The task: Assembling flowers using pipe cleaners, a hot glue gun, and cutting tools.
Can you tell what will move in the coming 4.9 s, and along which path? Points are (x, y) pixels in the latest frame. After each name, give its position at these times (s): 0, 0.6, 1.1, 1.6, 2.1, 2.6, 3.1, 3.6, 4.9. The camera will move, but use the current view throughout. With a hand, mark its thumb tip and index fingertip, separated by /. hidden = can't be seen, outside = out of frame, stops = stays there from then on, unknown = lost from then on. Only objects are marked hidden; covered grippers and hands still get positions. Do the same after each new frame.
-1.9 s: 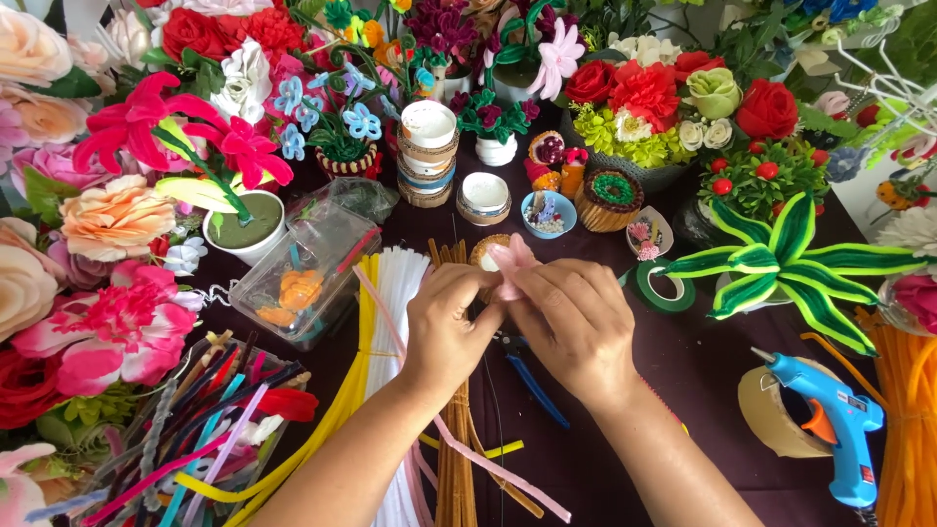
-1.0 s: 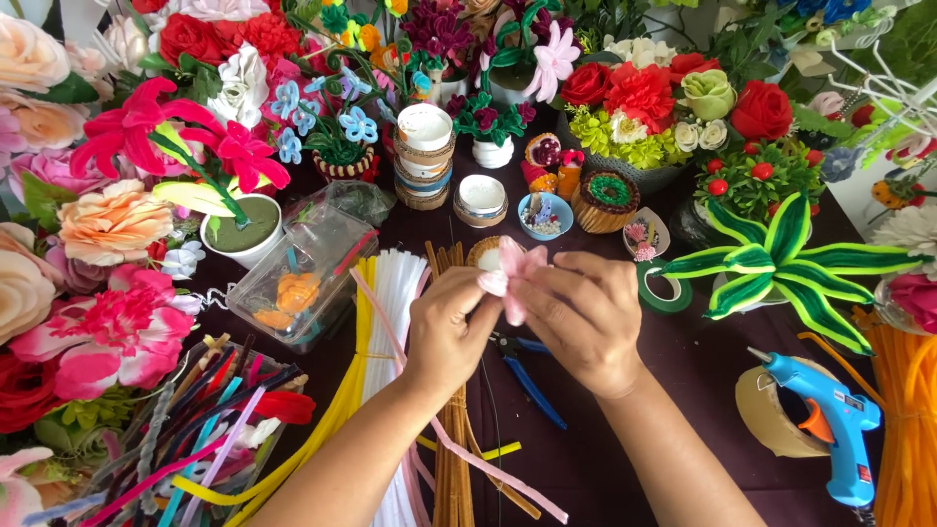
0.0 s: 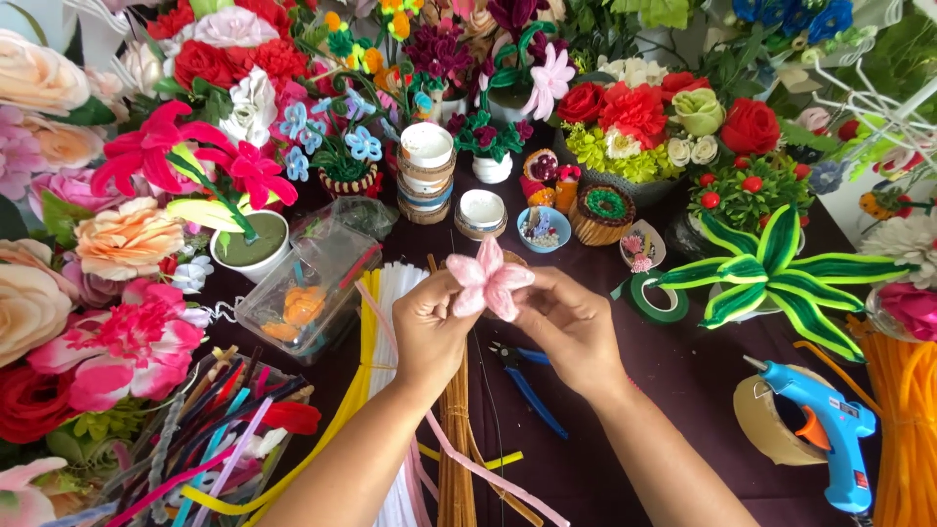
pink pipe cleaner flower: (488, 280) (506, 302) (509, 314) (512, 312) (520, 307) (508, 299) (509, 304) (499, 296) (583, 274)
left hand: (497, 286)/(497, 284) (497, 302)/(493, 314) (514, 316)/(501, 305) (507, 309)/(504, 299) (516, 315)/(511, 295) (503, 307)/(496, 288) (502, 304)/(500, 287) (490, 292)/(491, 290) (421, 227)/(421, 213)
right hand: (507, 311)/(509, 280) (505, 314)/(510, 303) (513, 318)/(511, 308) (516, 317)/(514, 311) (525, 315)/(523, 295) (544, 300)/(527, 290) (539, 287)/(521, 296) (543, 272)/(533, 273) (581, 301)/(577, 295)

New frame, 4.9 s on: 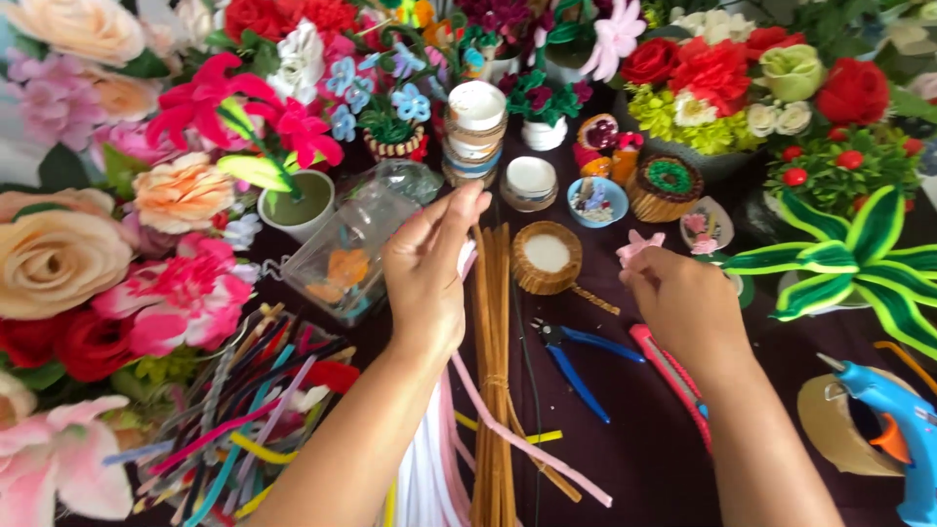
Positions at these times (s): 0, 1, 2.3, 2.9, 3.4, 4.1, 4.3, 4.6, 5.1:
long pink pipe cleaner: (480, 410) (586, 272) (517, 227) (525, 219) (517, 214) (508, 204) (507, 205) (539, 243) (532, 276)
left hand: (471, 190)/(472, 175) (593, 276)/(610, 259) (519, 205)/(535, 194) (505, 199)/(542, 189) (522, 217)/(538, 198) (512, 205)/(532, 191) (512, 208)/(529, 194) (550, 236)/(567, 230) (554, 238)/(568, 223)
right hand: (636, 280)/(631, 274) (590, 299)/(603, 293) (530, 319)/(514, 322) (531, 287)/(529, 287) (537, 284)/(534, 287) (540, 290)/(541, 288) (539, 291)/(546, 289) (599, 236)/(605, 203) (563, 267)/(561, 253)

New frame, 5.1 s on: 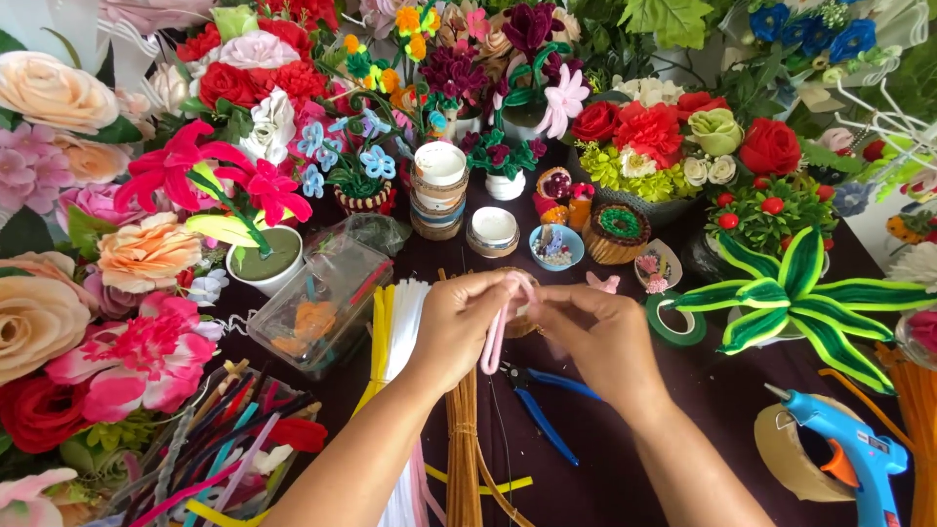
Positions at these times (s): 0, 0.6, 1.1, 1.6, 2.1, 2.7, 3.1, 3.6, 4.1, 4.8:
long pink pipe cleaner: (499, 322) (507, 322) (510, 319) (500, 319) (484, 301) (500, 275) (489, 279) (505, 285) (537, 291) (536, 298)
blue-handled wire cutters: (537, 395) (537, 395) (537, 395) (537, 395) (537, 395) (537, 395) (537, 395) (579, 356) (576, 363) (570, 370)
left hand: (517, 286)/(530, 272) (508, 275)/(524, 261) (526, 282)/(532, 269) (494, 271)/(507, 257) (472, 253)/(488, 243) (496, 264)/(511, 250) (493, 266)/(505, 242) (512, 282)/(521, 258) (537, 303)/(548, 278) (539, 301)/(549, 285)
right hand: (527, 313)/(524, 301) (503, 320)/(515, 312) (506, 319)/(515, 312) (501, 312)/(507, 315) (494, 329)/(481, 334) (508, 323)/(504, 319) (541, 446)/(547, 365) (590, 351)/(542, 340) (577, 352)/(534, 346) (568, 355)/(532, 368)

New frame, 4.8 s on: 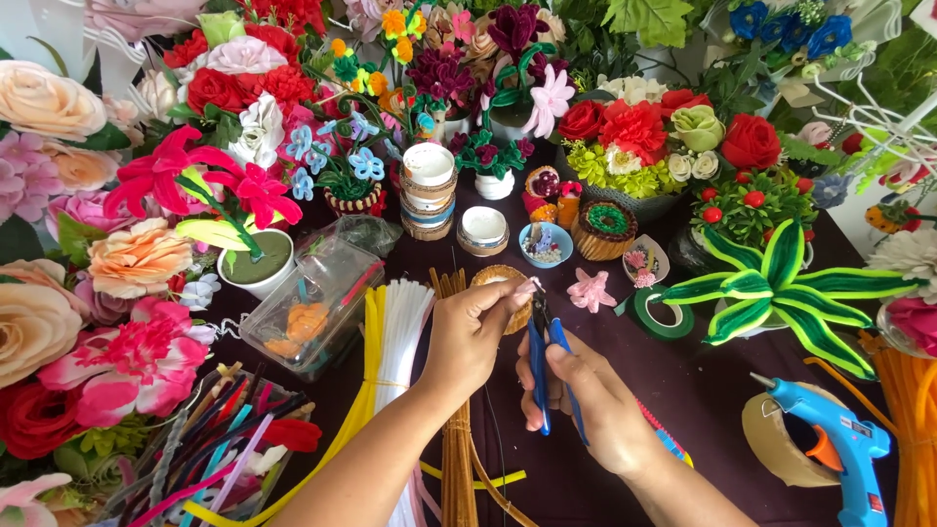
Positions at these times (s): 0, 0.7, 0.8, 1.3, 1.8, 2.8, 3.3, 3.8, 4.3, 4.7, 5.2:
long pink pipe cleaner: (521, 293) (460, 263) (464, 265) (478, 279) (483, 285) (470, 271) (513, 311) (527, 298) (520, 300) (490, 307) (511, 314)
blue-handled wire cutters: (550, 359) (532, 349) (532, 350) (526, 361) (523, 360) (529, 393) stops
left hand: (525, 296)/(534, 279) (450, 249)/(461, 228) (455, 252)/(466, 231) (473, 261)/(487, 244) (482, 268)/(494, 250) (465, 254)/(471, 239) (526, 308)/(535, 292) (529, 315)/(537, 320) (515, 321)/(512, 333) (495, 282)/(515, 287) (517, 299)/(532, 274)
right hand: (553, 347)/(519, 361) (524, 372)/(519, 322) (523, 369)/(518, 320) (517, 377)/(514, 330) (517, 374)/(517, 335) (528, 391)/(542, 361) (566, 307)/(552, 309) (552, 319)/(540, 311) (537, 328)/(525, 319) (550, 323)/(558, 333) (527, 360)/(526, 326)

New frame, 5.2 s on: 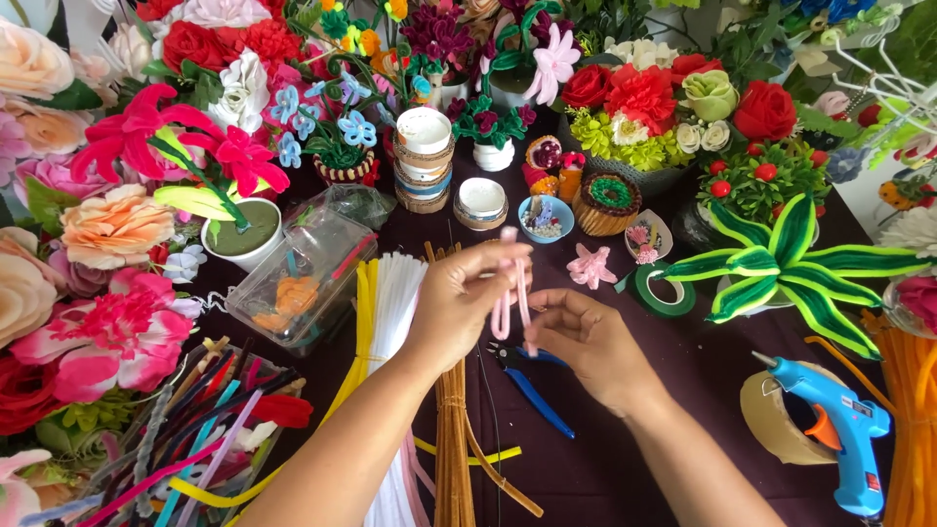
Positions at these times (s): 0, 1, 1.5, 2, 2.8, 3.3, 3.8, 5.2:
long pink pipe cleaner: (511, 290) (530, 305) (538, 287) (536, 288) (502, 272) (497, 273) (515, 287) (521, 298)
left hand: (518, 274)/(533, 249) (534, 285)/(535, 261) (539, 295)/(541, 270) (538, 283)/(543, 273) (500, 252)/(506, 237) (501, 255)/(505, 233) (532, 273)/(537, 263) (541, 283)/(543, 273)
right hand: (527, 338)/(526, 303) (533, 329)/(523, 318) (535, 306)/(536, 312) (534, 304)/(531, 311) (526, 330)/(520, 324) (544, 318)/(543, 311) (542, 298)/(527, 294) (526, 322)/(527, 311)

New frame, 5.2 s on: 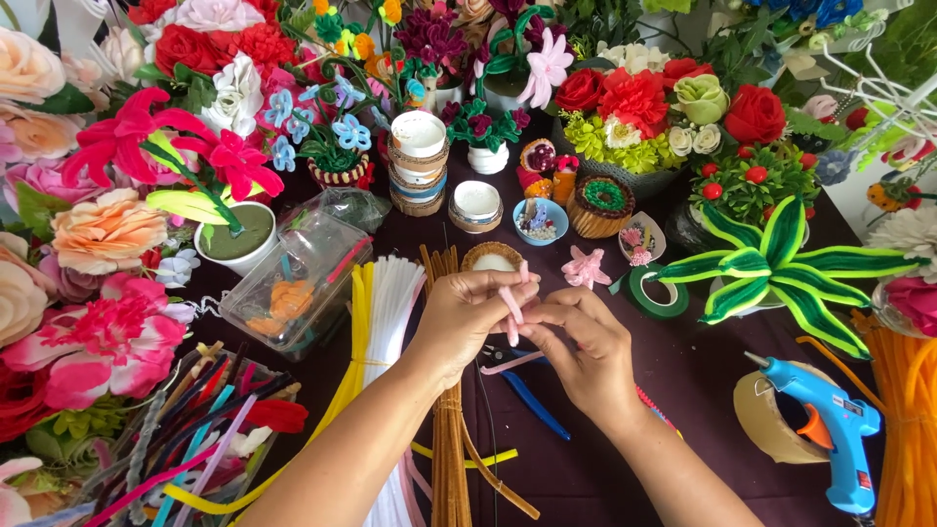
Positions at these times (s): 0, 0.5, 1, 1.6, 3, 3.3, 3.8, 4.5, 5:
long pink pipe cleaner: (514, 302) (528, 285) (523, 288) (521, 292) (535, 319) (543, 323) (501, 312) (532, 290) (529, 286)
short pink pipe cleaner piece: (514, 362) (514, 362) (514, 362) (514, 362) (526, 347) (517, 349) (526, 312) (537, 296) (531, 290)
small folded pink pipe cleaner piece: (512, 328) (512, 323) (477, 418) stops
left hand: (533, 286)/(535, 276) (531, 280)/(539, 276) (529, 277)/(530, 276) (527, 272)/(531, 274) (545, 318)/(555, 318) (546, 333)/(552, 335) (524, 284)/(532, 272) (540, 297)/(541, 277) (532, 295)/(534, 273)
right hand: (518, 325)/(520, 314) (534, 308)/(533, 314) (529, 309)/(519, 319) (519, 311)/(509, 318) (556, 296)/(555, 290) (563, 307)/(553, 308) (538, 330)/(523, 328) (538, 301)/(531, 313) (529, 308)/(525, 318)

